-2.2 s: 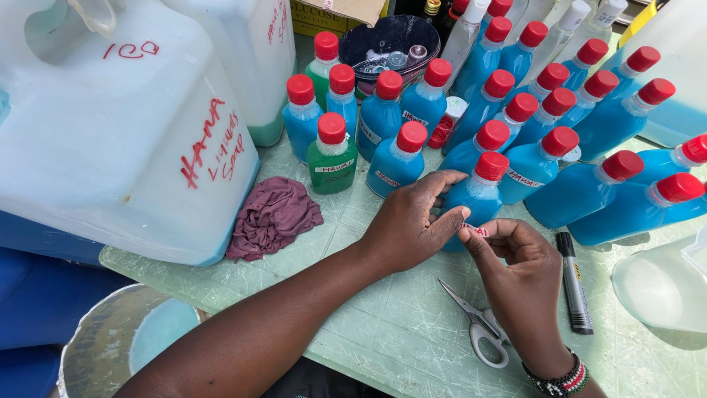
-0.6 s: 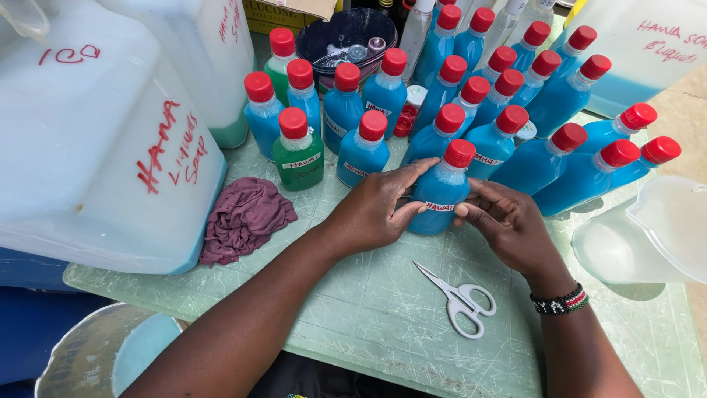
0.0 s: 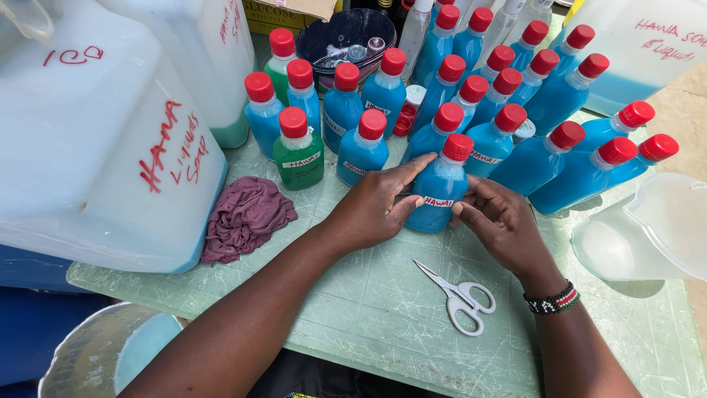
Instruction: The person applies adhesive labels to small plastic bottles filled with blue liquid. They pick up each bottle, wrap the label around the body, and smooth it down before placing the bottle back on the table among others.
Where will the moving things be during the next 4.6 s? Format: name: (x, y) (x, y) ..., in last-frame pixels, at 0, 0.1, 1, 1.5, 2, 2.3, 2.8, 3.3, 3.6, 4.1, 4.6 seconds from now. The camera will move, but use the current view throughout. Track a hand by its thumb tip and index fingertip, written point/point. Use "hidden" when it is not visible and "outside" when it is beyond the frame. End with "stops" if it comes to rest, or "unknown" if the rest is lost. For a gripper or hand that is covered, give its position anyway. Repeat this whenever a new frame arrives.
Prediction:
blue bottle with red cap: (441, 187) (443, 189) (442, 190) (446, 198) (623, 124) (686, 43) (602, 97) stops
blue bottle with red cap: (601, 134) (601, 134) (601, 134) (601, 134) (601, 134) (601, 134) (601, 134) (606, 132) (660, 84) (497, 214) (427, 219)
white label with red handwriting: (439, 202) (435, 205) (438, 205) (437, 216) (596, 145) (674, 55) hidden hidden hidden hidden hidden
left hand: (425, 201)/(435, 154) (425, 201)/(437, 153) (423, 201)/(437, 154) (422, 207)/(448, 160) (431, 230)/(455, 185) (438, 246)/(463, 224) (448, 246)/(465, 234) (449, 248)/(463, 235) (446, 245)/(461, 232) (447, 245)/(443, 194) (458, 247)/(459, 193)
right hand: (455, 205)/(447, 176) (452, 206)/(447, 179) (459, 204)/(452, 174) (449, 203)/(461, 170) (672, 116)/outside (702, 3)/outside (612, 79)/(630, 80) (606, 120)/(630, 115) outside (541, 178)/(562, 142) (460, 225)/(464, 192)

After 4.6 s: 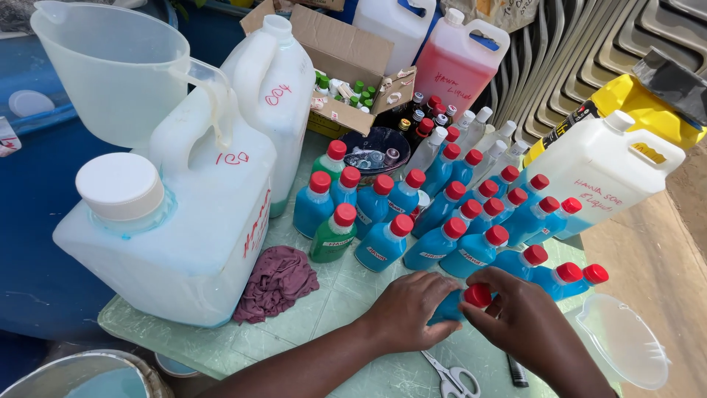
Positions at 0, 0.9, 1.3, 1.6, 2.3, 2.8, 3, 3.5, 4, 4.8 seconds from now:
blue bottle with red cap: (454, 305) (433, 314) (427, 316) (440, 311) (463, 321) (474, 299) (473, 295) (466, 290) (465, 292) (463, 302)
white label with red handwriting: hidden hidden hidden (360, 100) (517, 284) (480, 304) (453, 313) (448, 298) (453, 302) (453, 304)
left hand: (462, 329)/(463, 285) (457, 331)/(448, 300) (456, 329)/(450, 294) (460, 328)/(453, 292) (467, 336)/(462, 287) (462, 302)/(451, 269) (457, 289)/(447, 268) (454, 287)/(444, 265) (460, 301)/(446, 265) (446, 300)/(446, 269)
right hand: (464, 312)/(467, 286) (337, 116)/(332, 120) (337, 114)/(334, 113) (360, 96)/(357, 101) (529, 294)/(530, 271) (487, 310)/(487, 305) (459, 316)/(459, 314) (453, 302)/(454, 296) (454, 301)/(474, 285) (463, 305)/(460, 293)

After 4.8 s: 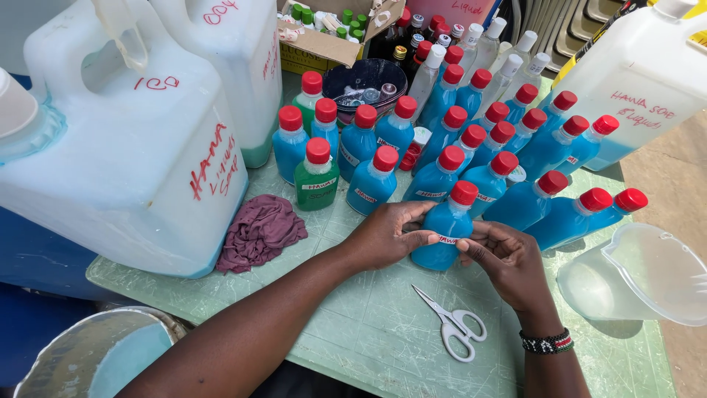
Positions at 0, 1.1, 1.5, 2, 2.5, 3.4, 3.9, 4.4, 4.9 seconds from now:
blue bottle with red cap: (445, 230) (451, 236) (447, 236) (447, 236) (450, 243) (601, 155) (573, 169) hidden hidden
white label with red handwriting: (447, 240) (452, 247) (442, 247) (445, 248) (450, 255) (602, 162) hidden hidden hidden
left hand: (436, 235)/(440, 203) (437, 238)/(445, 207) (433, 236)/(442, 206) (432, 236)/(443, 206) (438, 243)/(451, 212) (450, 268)/(455, 263) (452, 271)/(455, 265) (452, 282)/(459, 276) (461, 284)/(474, 274)
right hand: (460, 241)/(457, 228) (466, 249)/(457, 241) (461, 251)/(454, 242) (462, 252)/(453, 238) (471, 238)/(476, 212) (620, 135)/(632, 145) (582, 163)/(601, 170) (486, 34)/(497, 30) (393, 22)/(402, 10)

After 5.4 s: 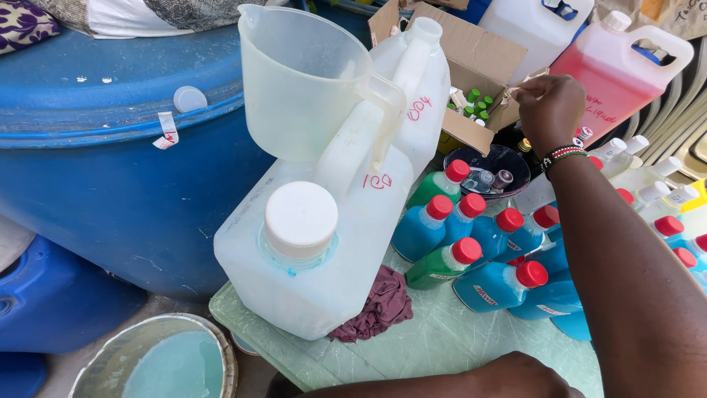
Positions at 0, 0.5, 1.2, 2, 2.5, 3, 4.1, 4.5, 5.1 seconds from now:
white label with red handwriting: (513, 93) (615, 196) (605, 372) (607, 363) (598, 360) (586, 357) (588, 364) (569, 358) (581, 360)
left hand: outside outside/(598, 395) outside/(616, 363) (589, 352)/(585, 348) (589, 348)/(576, 345) (585, 358)/(580, 346) (590, 359)/(587, 355) (576, 355)/(570, 348) (580, 372)/(583, 349)
right hand: (520, 90)/(516, 87) (606, 207)/(613, 186) (593, 374)/(612, 358) (614, 380)/(617, 361) (623, 383)/(617, 360) outside/(594, 365) (587, 380)/(589, 356) (596, 384)/(598, 355) (598, 377)/(611, 352)

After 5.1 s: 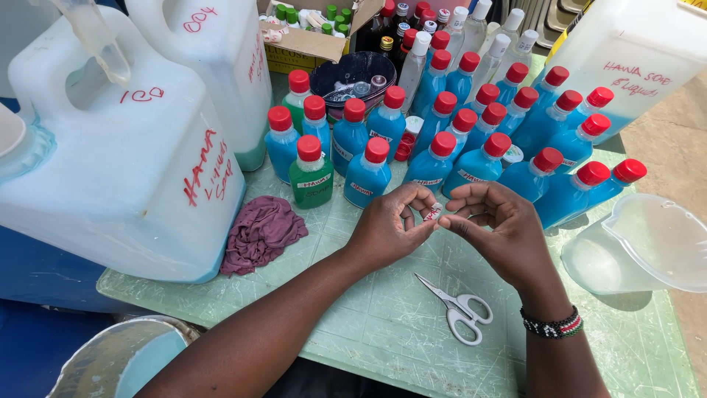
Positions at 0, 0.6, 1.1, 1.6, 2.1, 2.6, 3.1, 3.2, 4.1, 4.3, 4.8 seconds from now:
blue bottle with red cap: (523, 180) (523, 180) (523, 180) (523, 180) (523, 180) (523, 180) (510, 199) (502, 205) (452, 208) stops
white label with red handwriting: (432, 213) (448, 204) (450, 203) (454, 207) (449, 209) (440, 226) (433, 216) (433, 217) (441, 231) (441, 231) (445, 223)
left hand: (435, 225)/(435, 204) (437, 211)/(435, 190) (435, 205)/(431, 185) (436, 211)/(434, 191) (433, 210)/(431, 195) (439, 218)/(437, 203) (433, 209)/(428, 193) (433, 210)/(430, 196) (436, 224)/(431, 206) stops
right hand: (442, 221)/(454, 196) (472, 196)/(472, 190) (471, 201)/(482, 191) (475, 203)/(483, 192) (474, 208)/(474, 197) (538, 174)/(571, 143) (520, 178)/(548, 160) (512, 181)/(540, 163) (453, 213)/(471, 176) (440, 229)/(466, 181) (450, 229)/(465, 183)

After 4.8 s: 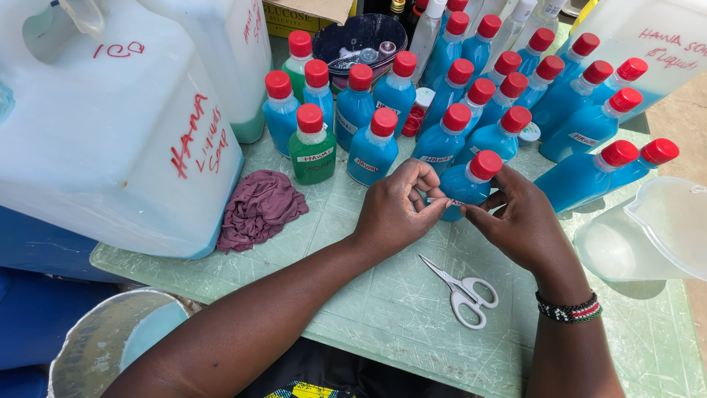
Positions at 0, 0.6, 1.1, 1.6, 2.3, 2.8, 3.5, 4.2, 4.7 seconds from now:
left hand: (443, 202)/(436, 186) (448, 201)/(428, 187) (443, 197)/(444, 169) (440, 191)/(445, 170) (436, 188)/(443, 179) (454, 203)/(450, 179) (453, 211)/(445, 179) (434, 202)/(447, 179) (436, 199)/(447, 177)
right hand: (459, 210)/(478, 161) (462, 212)/(473, 198) (474, 211)/(465, 182) (487, 197)/(478, 179) (477, 211)/(470, 186) (486, 210)/(477, 182) (468, 212)/(464, 192) (483, 207)/(472, 190) (483, 204)/(471, 186)

